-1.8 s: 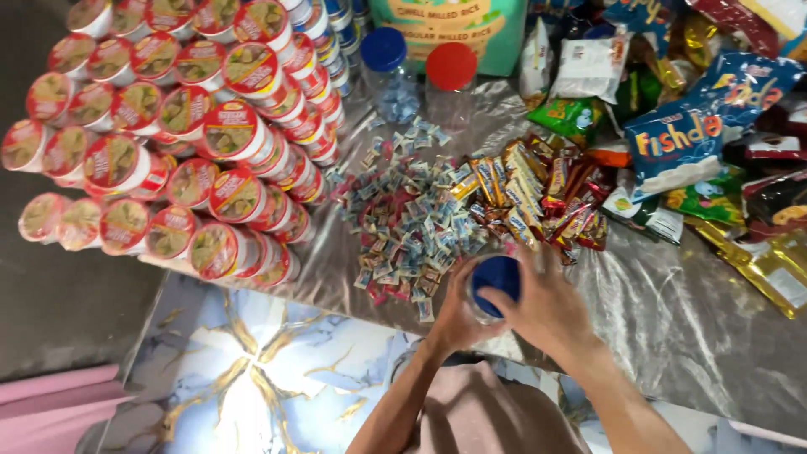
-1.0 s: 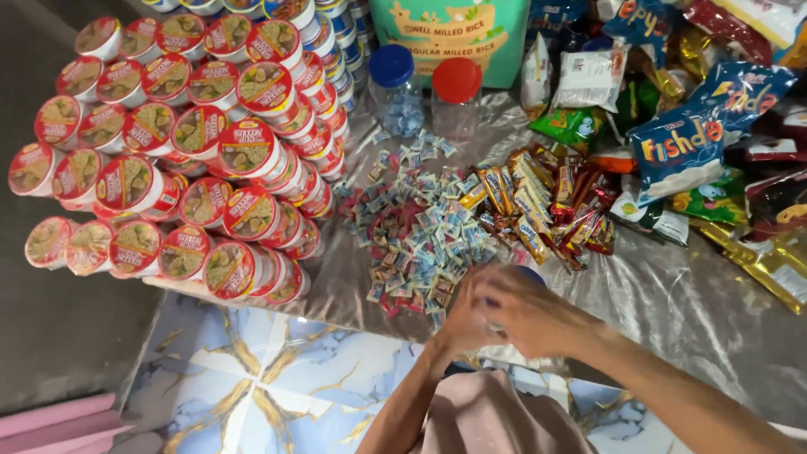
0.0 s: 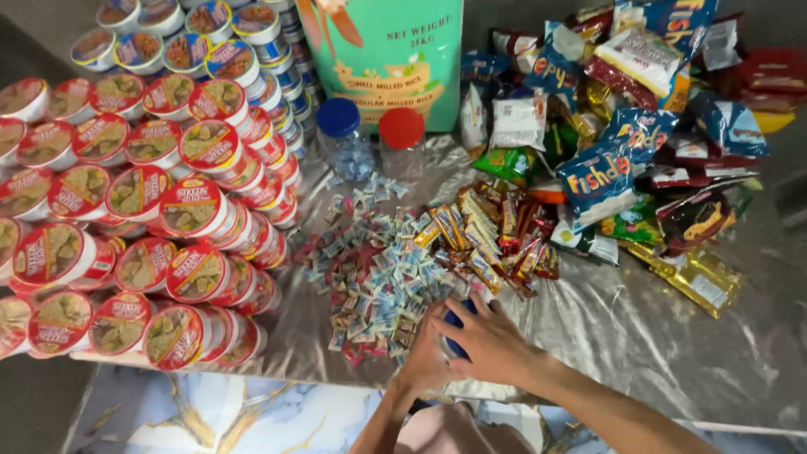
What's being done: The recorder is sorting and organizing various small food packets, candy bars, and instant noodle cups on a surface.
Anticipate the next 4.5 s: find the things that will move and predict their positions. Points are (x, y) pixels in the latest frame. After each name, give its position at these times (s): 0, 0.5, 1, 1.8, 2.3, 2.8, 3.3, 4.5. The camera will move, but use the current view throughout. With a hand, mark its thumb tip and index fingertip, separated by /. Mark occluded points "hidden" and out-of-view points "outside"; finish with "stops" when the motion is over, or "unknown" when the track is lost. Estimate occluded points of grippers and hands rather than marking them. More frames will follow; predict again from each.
clear plastic jar: (448, 340) (465, 326) (456, 323) (513, 315) (534, 320) stops
blue jar lid: (459, 325) (579, 314) (568, 330) (585, 331) stops
small blue-white candy packet: hidden hidden hidden hidden hidden (391, 301) (383, 286) hidden
left hand: (470, 369)/(448, 302) (478, 365)/(454, 295) (474, 360)/(448, 290) (522, 356)/(503, 282) (512, 364)/(481, 275) (375, 294)/(387, 282) (368, 283)/(373, 285) (507, 296)/(512, 268)
right hand: (457, 363)/(435, 315) (608, 304)/(593, 288) (584, 325)/(583, 309) (534, 346)/(542, 295) (576, 340)/(604, 280) (400, 306)/(400, 295) (395, 295)/(401, 289) (568, 313)/(567, 307)

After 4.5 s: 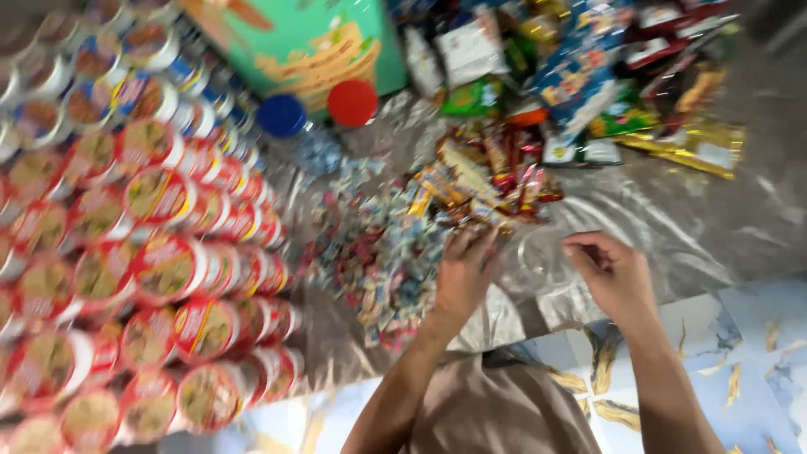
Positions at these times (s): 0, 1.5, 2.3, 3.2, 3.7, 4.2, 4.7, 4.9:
small blue-white candy packet: hidden (388, 284) (566, 254) hidden hidden hidden hidden hidden
small blue-white candy packet: hidden hidden hidden hidden (376, 322) (423, 284) (557, 249) (581, 248)
left hand: (502, 258)/(497, 229) (379, 289)/(387, 287) (552, 258)/(549, 245) (357, 329)/(355, 322) (375, 331)/(370, 321) (407, 288)/(410, 288) (537, 249)/(537, 239) (564, 246)/(564, 239)
right hand: (568, 252)/(565, 245) (397, 293)/(399, 276) (585, 257)/(580, 255) (385, 311)/(385, 304) (386, 328)/(388, 318) (438, 289)/(432, 271) (566, 263)/(569, 243) (594, 257)/(597, 237)

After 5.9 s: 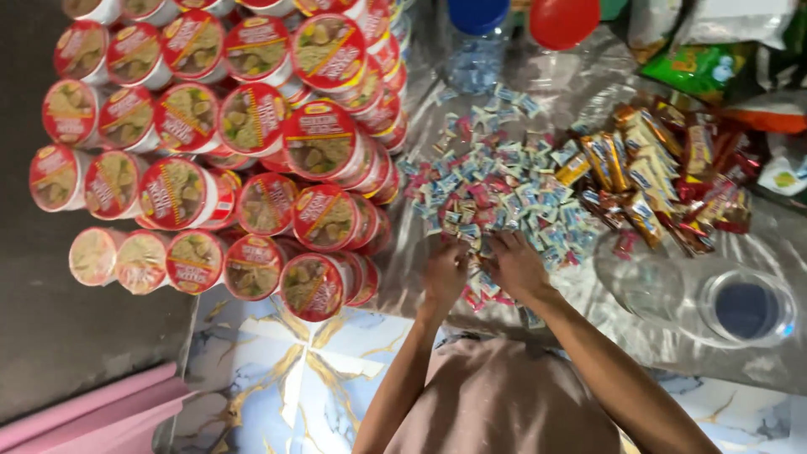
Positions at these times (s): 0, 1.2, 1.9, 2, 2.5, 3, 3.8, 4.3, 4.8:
small blue-white candy packet: hidden hidden hidden hidden (522, 248) (549, 230) (802, 310) hidden hidden
left hand: (464, 255)/(467, 245) (750, 286)/(732, 284) (635, 244)/(640, 233) (565, 223)/(569, 214) (512, 246)/(513, 244) (537, 222)/(536, 226) (793, 306)/(790, 301) (606, 230)/(611, 217) (510, 209)/(508, 193)
right hand: (488, 259)/(488, 244) (760, 320)/(760, 296) (730, 303)/(729, 291) (629, 272)/(627, 258) (530, 239)/(537, 230) (566, 240)/(569, 229) outside (712, 273)/(705, 261) (519, 222)/(528, 198)

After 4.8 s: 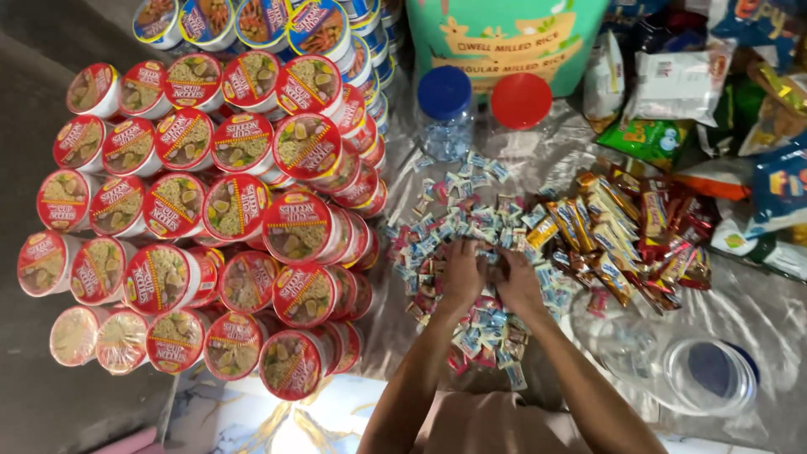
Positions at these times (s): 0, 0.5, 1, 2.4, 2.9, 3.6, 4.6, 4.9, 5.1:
small blue-white candy packet: hidden (494, 267) (611, 296) hidden hidden hidden hidden hidden hidden
small blue-white candy packet: hidden hidden hidden hidden (512, 258) (619, 295) hidden hidden hidden
left hand: (481, 256)/(478, 242) (486, 257)/(484, 254) (596, 280)/(598, 279) (480, 270)/(491, 243) (506, 261)/(503, 252) (599, 281)/(602, 279) (499, 277)/(505, 263) (481, 289)/(479, 271) (480, 290)/(474, 283)
right hand: (490, 269)/(497, 245) (508, 271)/(509, 266) (632, 301)/(635, 291) (497, 268)/(498, 241) (515, 262)/(514, 256) (647, 300)/(640, 288) (539, 307)/(534, 300) (493, 292)/(499, 284) (493, 294)/(500, 283)

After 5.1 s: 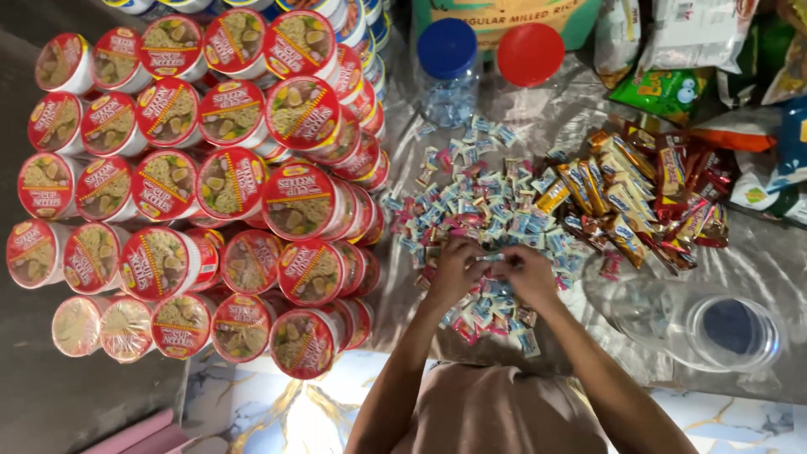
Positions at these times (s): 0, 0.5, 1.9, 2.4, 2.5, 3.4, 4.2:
left hand: (485, 262)/(478, 255) (490, 251)/(491, 252) (516, 253)/(510, 244) (479, 267)/(470, 261) (478, 269)/(470, 264) (651, 281)/(643, 282) (625, 261)/(630, 251)
right hand: (498, 265)/(505, 254) (519, 258)/(517, 254) (577, 286)/(571, 278) (487, 260)/(486, 245) (488, 263)/(489, 253) (679, 300)/(676, 292) (717, 296)/(717, 282)

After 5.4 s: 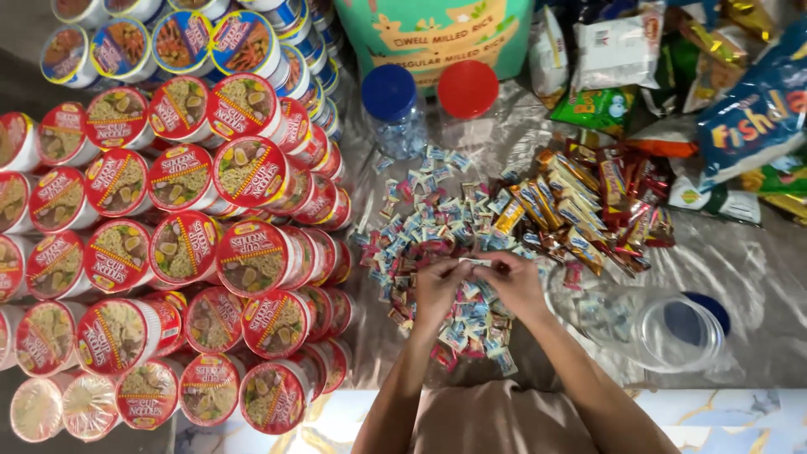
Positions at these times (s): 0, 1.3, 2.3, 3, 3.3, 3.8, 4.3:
small blue-white candy packet: hidden hidden hidden (494, 263) (567, 282) (721, 321) hidden
left hand: (467, 265)/(471, 265) (578, 273)/(575, 258) (456, 278)/(460, 270) (485, 266)/(489, 270) (551, 281)/(555, 283) (714, 324)/(699, 319) (486, 271)/(491, 259)
right hand: (480, 272)/(479, 258) (696, 318)/(696, 309) (463, 256)/(459, 240) (509, 263)/(505, 252) (590, 283)/(583, 270) (744, 329)/(743, 318) (559, 294)/(561, 286)

